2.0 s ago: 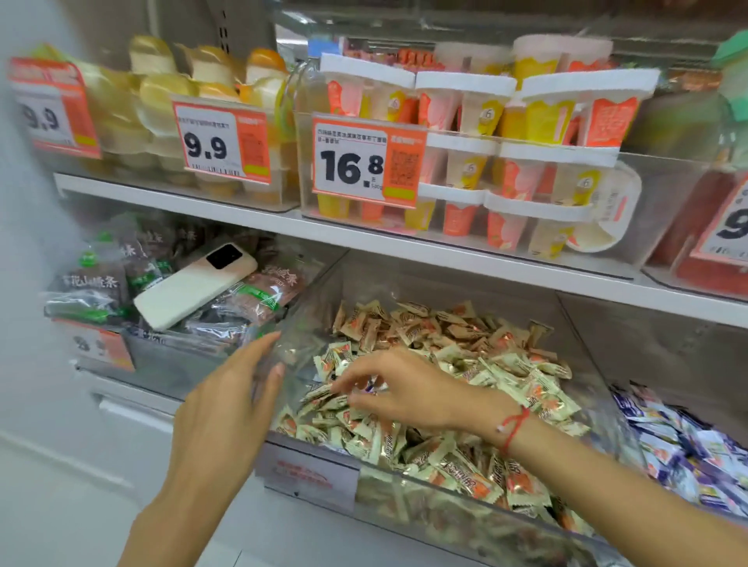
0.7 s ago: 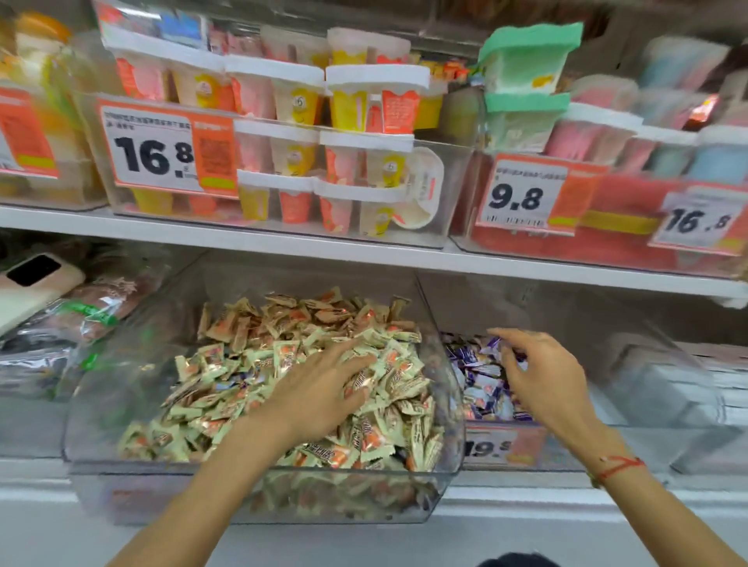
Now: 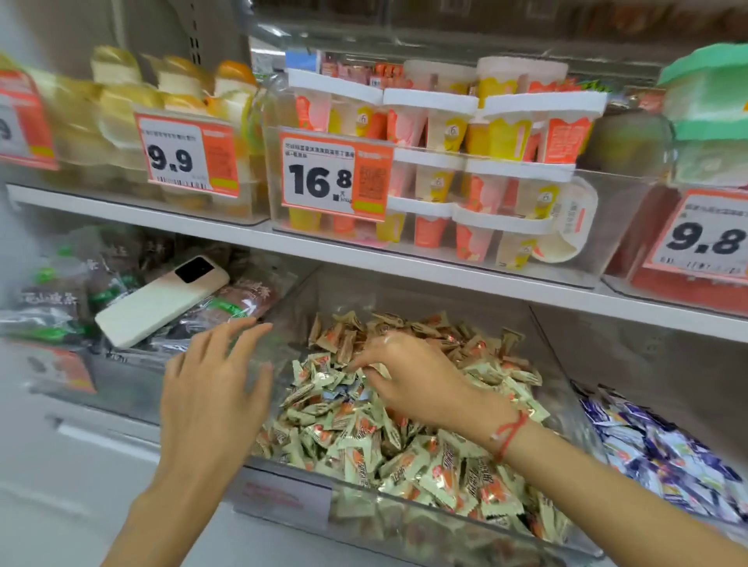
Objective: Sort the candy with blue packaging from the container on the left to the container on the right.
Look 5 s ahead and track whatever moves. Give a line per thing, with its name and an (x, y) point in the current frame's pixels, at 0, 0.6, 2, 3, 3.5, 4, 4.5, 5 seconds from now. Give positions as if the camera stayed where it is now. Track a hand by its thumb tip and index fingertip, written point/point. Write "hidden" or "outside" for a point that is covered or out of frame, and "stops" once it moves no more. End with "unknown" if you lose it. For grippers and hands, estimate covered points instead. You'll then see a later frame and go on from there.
blue and white wrapped candy: hidden (311, 375) (371, 362) hidden hidden hidden hidden hidden
left hand: (265, 377)/(264, 338) (258, 373)/(256, 349) (333, 372)/(341, 339) (556, 400)/(548, 361) (334, 366)/(336, 330) (267, 363)/(266, 336) (263, 354)/(262, 325) (262, 357)/(261, 330)
right hand: (363, 365)/(341, 362) (306, 428)/(282, 417) (374, 372)/(369, 344) (637, 444)/(624, 401) (472, 375)/(455, 354) (331, 395)/(309, 373) (293, 392)/(298, 369) (306, 377)/(303, 370)

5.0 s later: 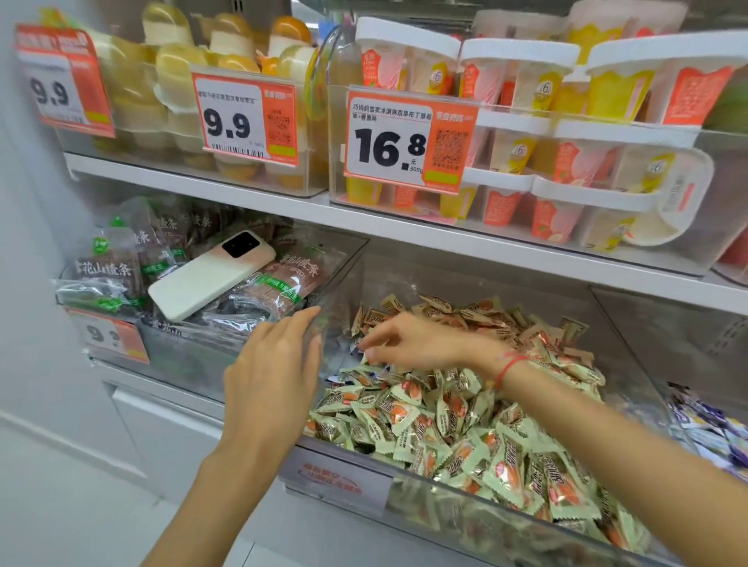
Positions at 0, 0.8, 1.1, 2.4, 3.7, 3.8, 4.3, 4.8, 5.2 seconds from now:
blue and white wrapped candy: (361, 351) (358, 331) (301, 312) (491, 352) hidden hidden hidden hidden hidden
blue and white wrapped candy: hidden (381, 368) (381, 368) (599, 393) hidden hidden hidden hidden hidden
blue and white wrapped candy: hidden hidden hidden hidden hidden hidden (365, 374) (354, 385) (353, 378)
left hand: (317, 337)/(315, 309) (377, 344)/(373, 295) (318, 317)/(309, 290) (505, 361)/(517, 332) (318, 343)/(322, 311) (317, 344)/(322, 310) (308, 340)/(313, 307) (312, 343)/(317, 312) (318, 334)/(310, 303)
right hand: (357, 359)/(351, 351) (355, 321)/(360, 320) (358, 339)/(350, 339) (607, 402)/(603, 392) (363, 385)/(354, 357) (358, 407)/(345, 368) (436, 454)/(406, 455) (359, 393)/(360, 385) (358, 371)/(366, 371)

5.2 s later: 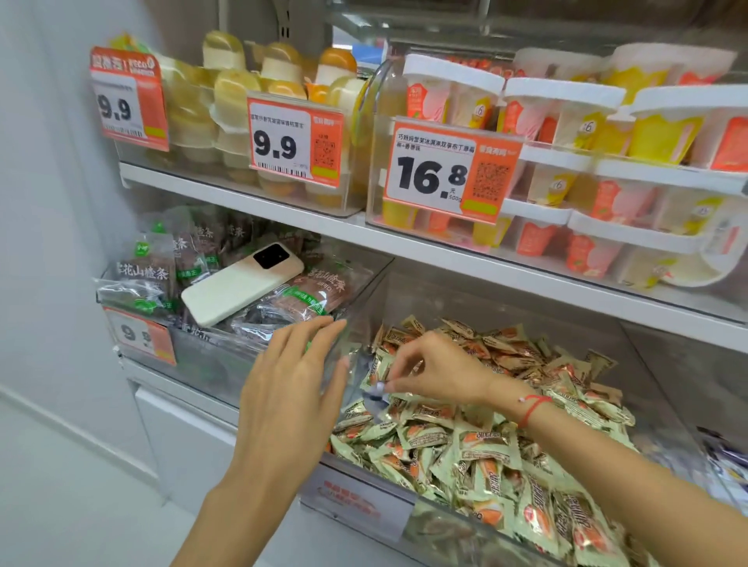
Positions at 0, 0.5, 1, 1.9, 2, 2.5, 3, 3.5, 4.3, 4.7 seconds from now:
blue and white wrapped candy: (375, 397) (328, 333) (355, 338) hidden hidden hidden hidden hidden hidden hidden
blue and white wrapped candy: hidden (387, 391) (417, 364) hidden hidden hidden hidden hidden hidden hidden
blue and white wrapped candy: hidden hidden hidden hidden hidden hidden hidden (398, 403) (401, 388) (404, 361)
blue and white wrapped candy: hidden hidden hidden hidden hidden hidden hidden (430, 403) (430, 403) (429, 385)
left hand: (346, 352)/(339, 320) (340, 340)/(341, 318) (364, 343)/(366, 320) (723, 428)/(728, 398) (597, 387)/(600, 362) (345, 348)/(349, 317) (345, 345)/(350, 314) (341, 355)/(352, 319) (404, 385)/(402, 363) (406, 380)/(413, 345)
right hand: (380, 391)/(387, 392) (385, 383)/(400, 386) (415, 371)/(411, 366) outside outside (418, 356)/(398, 356) (387, 361)/(387, 351) (450, 426)/(451, 428) (435, 392)/(417, 384) (416, 397)/(422, 387)

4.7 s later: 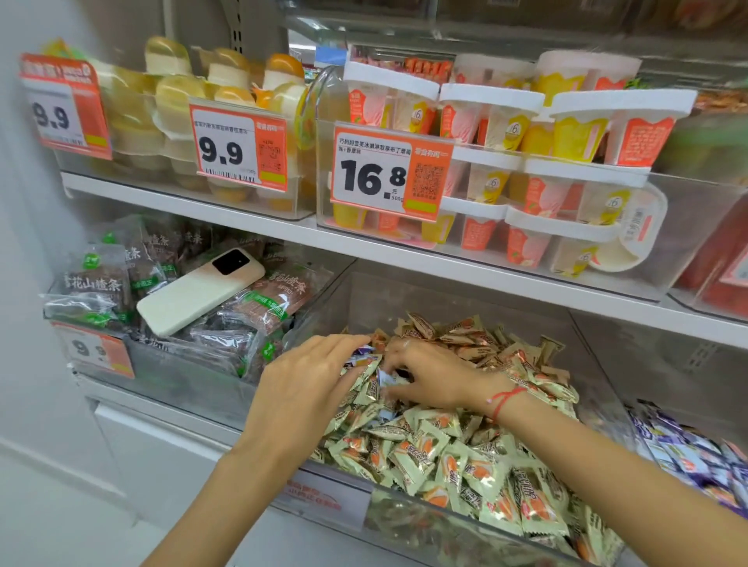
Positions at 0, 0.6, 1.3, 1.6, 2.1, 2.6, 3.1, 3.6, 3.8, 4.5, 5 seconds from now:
blue and white wrapped candy: (359, 357) (644, 410) hidden hidden hidden hidden hidden hidden hidden hidden hidden
blue and white wrapped candy: (392, 379) (726, 457) hidden hidden hidden hidden hidden hidden hidden hidden hidden
blue and white wrapped candy: hidden hidden hidden hidden (372, 393) (319, 339) (297, 334) (301, 338) stops
blue and white wrapped candy: hidden hidden hidden hidden hidden hidden (337, 383) (337, 383) (337, 383) (337, 383) (351, 389)
left hand: (365, 375)/(370, 341) (647, 418)/(670, 380) (457, 359)/(463, 343) (308, 358)/(314, 322) (301, 356)/(305, 328) (333, 333)/(329, 318) (305, 328)/(307, 318) (308, 334)/(311, 324) stops
right hand: (380, 391)/(386, 381) (697, 470)/(686, 430) (651, 428)/(631, 405) (411, 366)/(393, 355) (366, 399)/(364, 387) (362, 354)/(358, 330) (349, 388)/(348, 383) (354, 370)/(347, 372) (347, 385)/(343, 368) (413, 408)/(397, 409) (351, 398)/(357, 385)

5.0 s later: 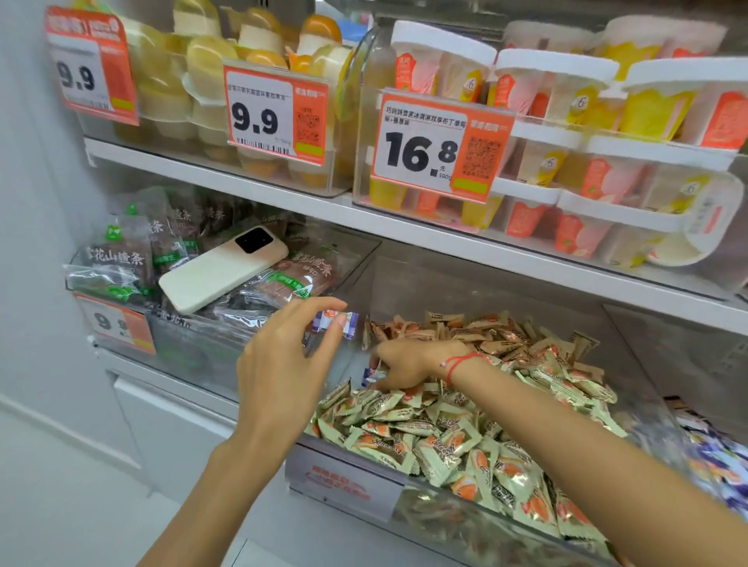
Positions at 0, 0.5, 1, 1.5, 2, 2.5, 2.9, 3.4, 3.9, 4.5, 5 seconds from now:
blue and white wrapped candy: (335, 323) (390, 332) outside hidden hidden hidden hidden hidden hidden hidden hidden
blue and white wrapped candy: (373, 376) (513, 381) hidden hidden hidden hidden hidden hidden hidden hidden hidden
blue and white wrapped candy: hidden hidden hidden hidden hidden hidden (395, 371) (437, 385) (500, 407) (583, 417) (693, 436)
left hand: (342, 318)/(347, 307) (396, 333)/(397, 320) outside (450, 342)/(457, 322) (330, 350)/(334, 312) (330, 346)/(334, 309) (332, 350)/(335, 313) (330, 349)/(337, 311) (436, 360)/(443, 350) (540, 440)/(527, 400) (557, 445)/(540, 408)
right hand: (373, 385)/(378, 372) (508, 407)/(496, 357) outside (667, 434)/(634, 413) (388, 378)/(388, 328) (391, 370)/(359, 341) (402, 377)/(391, 369) (388, 381)/(404, 382) (482, 424)/(472, 396) (611, 434)/(561, 390) (706, 457)/(661, 397)

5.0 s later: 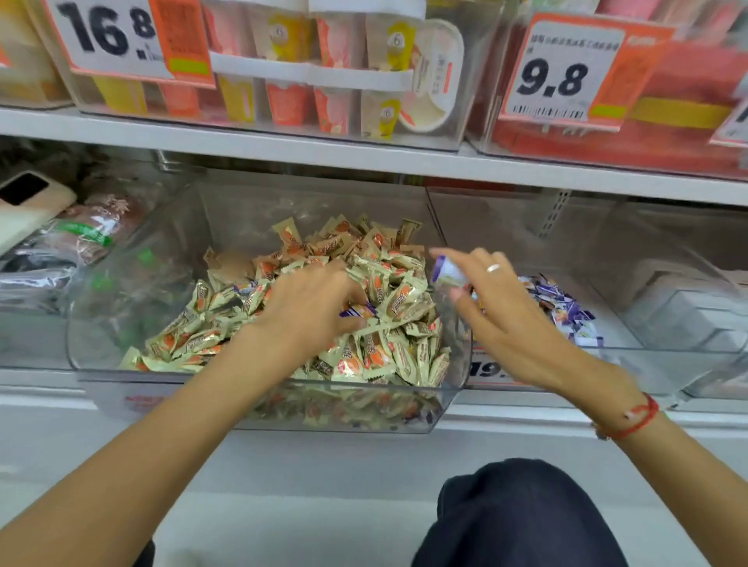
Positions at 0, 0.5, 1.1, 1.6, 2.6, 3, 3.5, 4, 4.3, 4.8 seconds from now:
blue and white wrapped candy: (356, 312) (441, 251) hidden hidden hidden hidden hidden hidden hidden hidden
blue and white wrapped candy: hidden hidden hidden hidden hidden hidden (188, 279) (212, 283) (225, 285) (246, 288)
left hand: (372, 315)/(363, 290) (446, 260)/(444, 232) (220, 247)/(225, 223) (126, 272)/(123, 234) (129, 285)/(127, 243) (130, 279)/(128, 236) (126, 282)/(122, 238) (140, 296)/(130, 246) (137, 300)/(128, 248) (227, 276)/(244, 252)
right hand: (457, 286)/(431, 250) (495, 297)/(489, 275) (380, 285)/(364, 282) (243, 295)/(248, 289) (430, 225)/(416, 219) (225, 285)/(229, 256) (198, 275)/(171, 264) (209, 295)/(239, 270) (224, 295)/(234, 271) (357, 298)/(306, 292)

